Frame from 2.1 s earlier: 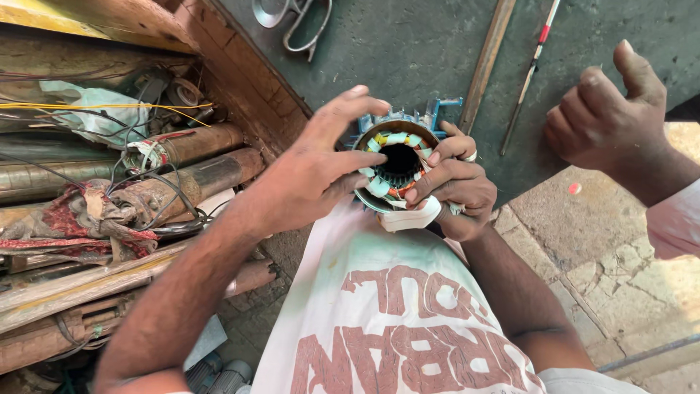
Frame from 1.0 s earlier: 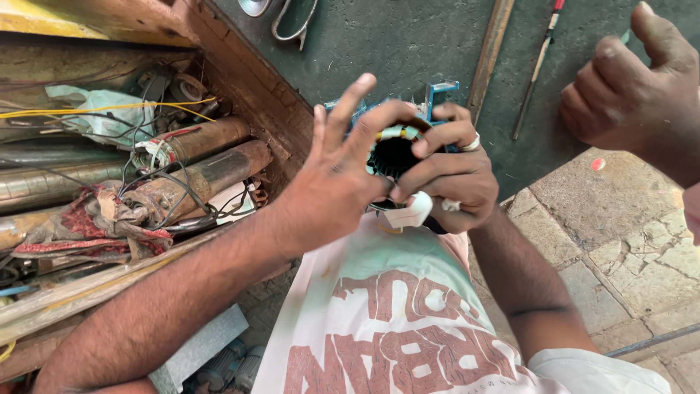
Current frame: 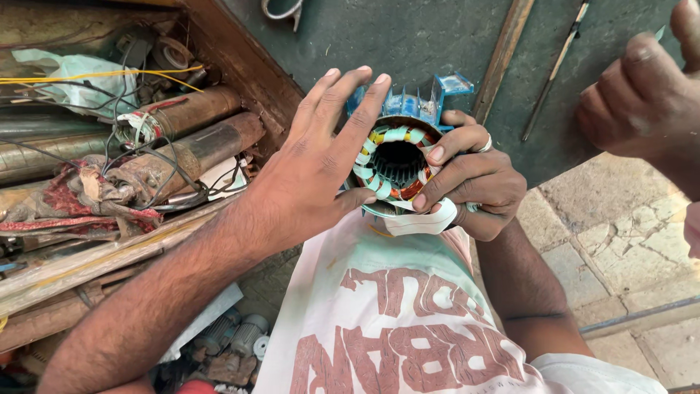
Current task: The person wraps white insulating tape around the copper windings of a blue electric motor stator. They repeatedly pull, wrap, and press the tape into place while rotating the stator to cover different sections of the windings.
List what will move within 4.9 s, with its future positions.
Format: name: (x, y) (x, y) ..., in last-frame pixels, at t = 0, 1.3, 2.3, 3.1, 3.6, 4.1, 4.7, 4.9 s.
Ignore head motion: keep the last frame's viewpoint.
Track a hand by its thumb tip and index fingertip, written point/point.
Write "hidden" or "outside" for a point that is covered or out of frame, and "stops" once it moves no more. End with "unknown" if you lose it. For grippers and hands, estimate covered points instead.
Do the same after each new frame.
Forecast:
blue electric motor stator: (399, 153) (405, 139) (395, 124) (399, 119) (397, 125) (403, 127) (401, 134) (410, 125)
white insulating tape strip: (421, 221) (399, 236) (413, 207) (413, 207) (411, 210) (429, 200) (428, 204) (434, 200)
left hand: (366, 200)/(381, 82) (384, 160)/(424, 79) (344, 188)/(361, 172) (357, 178)/(377, 174) (365, 185)/(374, 179) (362, 186)/(381, 178) (369, 173)/(401, 50) (377, 147)/(424, 49)
right hand: (432, 216)/(430, 213) (418, 239)/(411, 233) (434, 211)/(433, 216) (423, 208)/(418, 200) (425, 206)/(420, 200) (438, 173)/(443, 186) (428, 187)/(432, 187) (438, 181)/(441, 187)

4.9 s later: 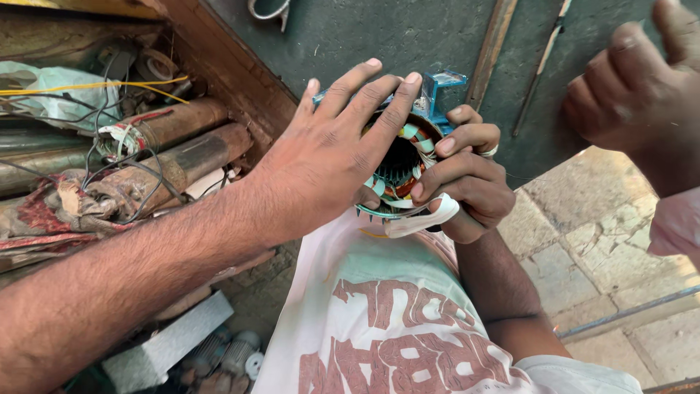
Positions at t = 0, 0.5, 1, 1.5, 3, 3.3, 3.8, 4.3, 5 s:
blue electric motor stator: (398, 148) (426, 67) (391, 92) (400, 97) (432, 56) (427, 47) (393, 97) (358, 191) (335, 189)
white insulating tape strip: (423, 221) (434, 215) (435, 218) (433, 217) (443, 210) (437, 206) (430, 214) (432, 231) (406, 234)
left hand: (366, 166)/(411, 76) (364, 170)/(416, 84) (379, 195)/(378, 185) (390, 198)/(379, 195) (383, 187)/(417, 94) (370, 173)/(415, 87) (367, 172)/(404, 87) (375, 215)/(377, 190) (377, 229)/(374, 193)
right hand: (427, 205)/(429, 207) (446, 212)/(449, 215) (451, 213)/(450, 216) (442, 213)/(432, 218) (452, 203)/(443, 213) (450, 198)/(440, 219) (436, 204)/(440, 212) (449, 207)/(445, 214) (421, 239)/(422, 241)

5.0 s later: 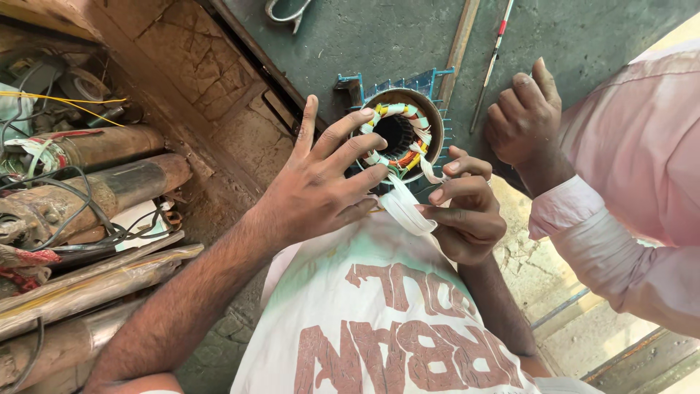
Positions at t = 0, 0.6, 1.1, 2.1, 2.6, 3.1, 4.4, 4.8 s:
white insulating tape strip: (406, 210) (407, 214) (392, 258) (376, 251) (395, 202) (376, 222) (372, 169) (366, 159)
left hand: (380, 210)/(382, 173) (392, 221)/(410, 187) (353, 359)/(359, 333) outside/(404, 371) outside outside/(376, 392) (365, 221)/(354, 219) (355, 207)/(342, 202)
right hand: (414, 217)/(419, 214) (412, 214)/(418, 211) (390, 210)/(402, 213) (486, 79)/(514, 94) (490, 81)/(515, 98) (492, 77)/(509, 98) (488, 77)/(514, 92) (494, 75)/(513, 98)

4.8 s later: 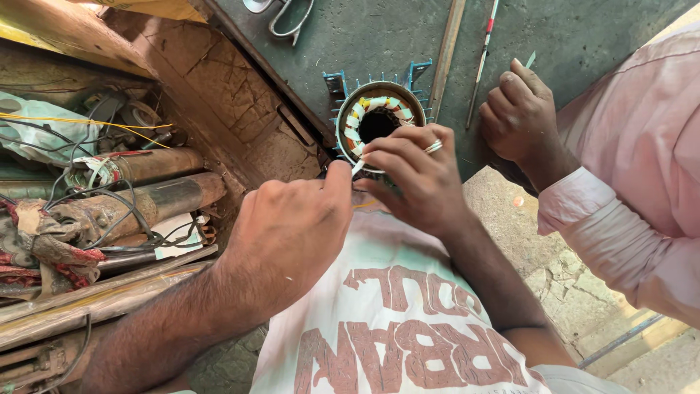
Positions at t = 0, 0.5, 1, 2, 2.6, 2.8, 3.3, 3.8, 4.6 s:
blue electric motor stator: (381, 120) (381, 120) (381, 120) (381, 120) (379, 125) (378, 125) (379, 127) (383, 125) (373, 134)
white insulating tape strip: (358, 167) (352, 179) (353, 190) (434, 204) (425, 244) (424, 244) (410, 176) (412, 180) (530, 244)
left hand: (337, 204)/(325, 199) (330, 232)/(323, 221) (328, 259)/(336, 223) (408, 295)/(446, 260) (387, 186)/(381, 171) (381, 185)/(382, 177) (387, 169)/(382, 150) (392, 175)/(388, 164) (384, 162)/(385, 155)
right hand: (484, 91)/(504, 111) (485, 89)/(507, 113) (488, 96)/(503, 114) (488, 91)/(509, 117) (487, 98)/(508, 119) (493, 107)/(508, 124) (492, 107)/(508, 126) (489, 106)/(506, 124) (481, 108)/(498, 128)

